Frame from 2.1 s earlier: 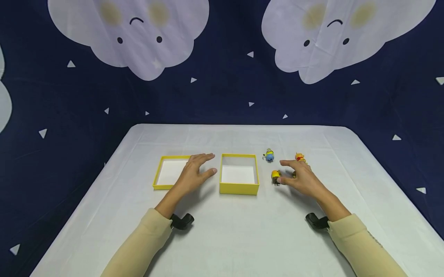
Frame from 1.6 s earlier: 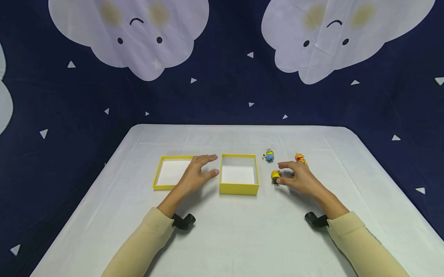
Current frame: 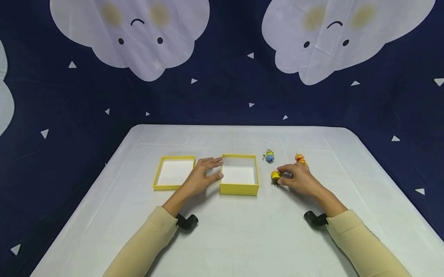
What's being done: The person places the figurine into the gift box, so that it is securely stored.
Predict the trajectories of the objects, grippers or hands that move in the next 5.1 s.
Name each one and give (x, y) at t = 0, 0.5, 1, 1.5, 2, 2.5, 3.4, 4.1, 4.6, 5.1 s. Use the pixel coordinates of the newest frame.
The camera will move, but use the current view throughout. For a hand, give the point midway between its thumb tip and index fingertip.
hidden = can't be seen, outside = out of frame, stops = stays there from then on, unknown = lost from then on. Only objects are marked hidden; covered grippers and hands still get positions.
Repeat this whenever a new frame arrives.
yellow minion figurine with brown outfit: (276, 177) (274, 177) (272, 176) (272, 175) (268, 168) (266, 166) (254, 165) (246, 164) (240, 166) (236, 168)
right hand: (280, 176) (275, 175) (272, 174) (271, 173) (268, 166) (266, 164) (253, 162) (245, 161) (238, 163) (235, 166)

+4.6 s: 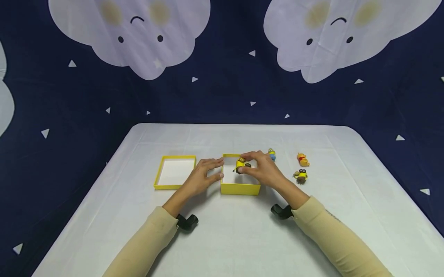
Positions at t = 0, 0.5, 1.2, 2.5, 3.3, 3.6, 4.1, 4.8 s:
yellow minion figurine with brown outfit: (241, 165) (237, 168) (233, 170) (230, 176) (230, 178) (230, 179) (230, 181) (233, 181)
right hand: (239, 163) (236, 166) (232, 168) (229, 178) (230, 181) (229, 181) (230, 180) (235, 179)

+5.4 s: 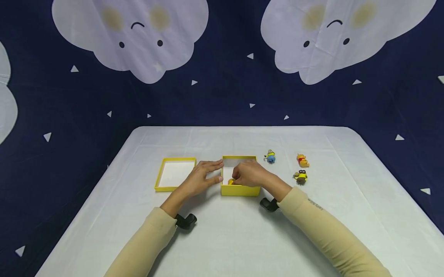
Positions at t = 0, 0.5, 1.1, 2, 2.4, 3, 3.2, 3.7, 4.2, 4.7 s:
right hand: (233, 183) (229, 183) (231, 179) (253, 161) (270, 158) (286, 161) (290, 162) (296, 168) (300, 172) (301, 174)

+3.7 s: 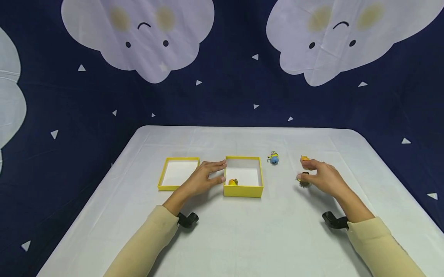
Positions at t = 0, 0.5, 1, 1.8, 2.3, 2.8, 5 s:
yellow minion figurine with dark goggles: (304, 179) (304, 179) (305, 179) (305, 179) (295, 172) (285, 167) (252, 176)
right hand: (300, 170) (303, 174) (305, 176) (306, 177) (297, 171) (286, 167) (253, 177)

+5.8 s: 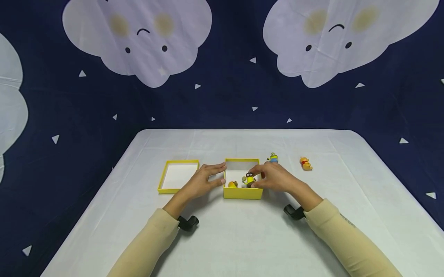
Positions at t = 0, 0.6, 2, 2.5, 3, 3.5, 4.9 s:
right hand: (250, 181) (249, 183) (251, 185) (250, 185) (250, 186) (250, 177) (272, 153)

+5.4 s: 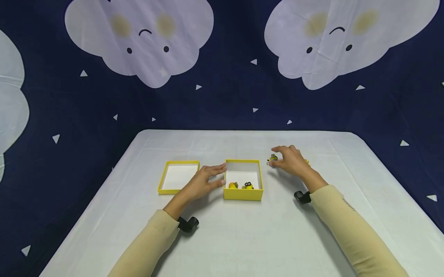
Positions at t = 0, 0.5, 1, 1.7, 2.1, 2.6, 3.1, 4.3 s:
minion figurine in blue overalls: (274, 159) (274, 159) (274, 160) (276, 161) (275, 160) (276, 161) (274, 160) (254, 160)
right hand: (272, 156) (272, 158) (272, 159) (276, 160) (277, 159) (276, 160) (275, 159) (253, 161)

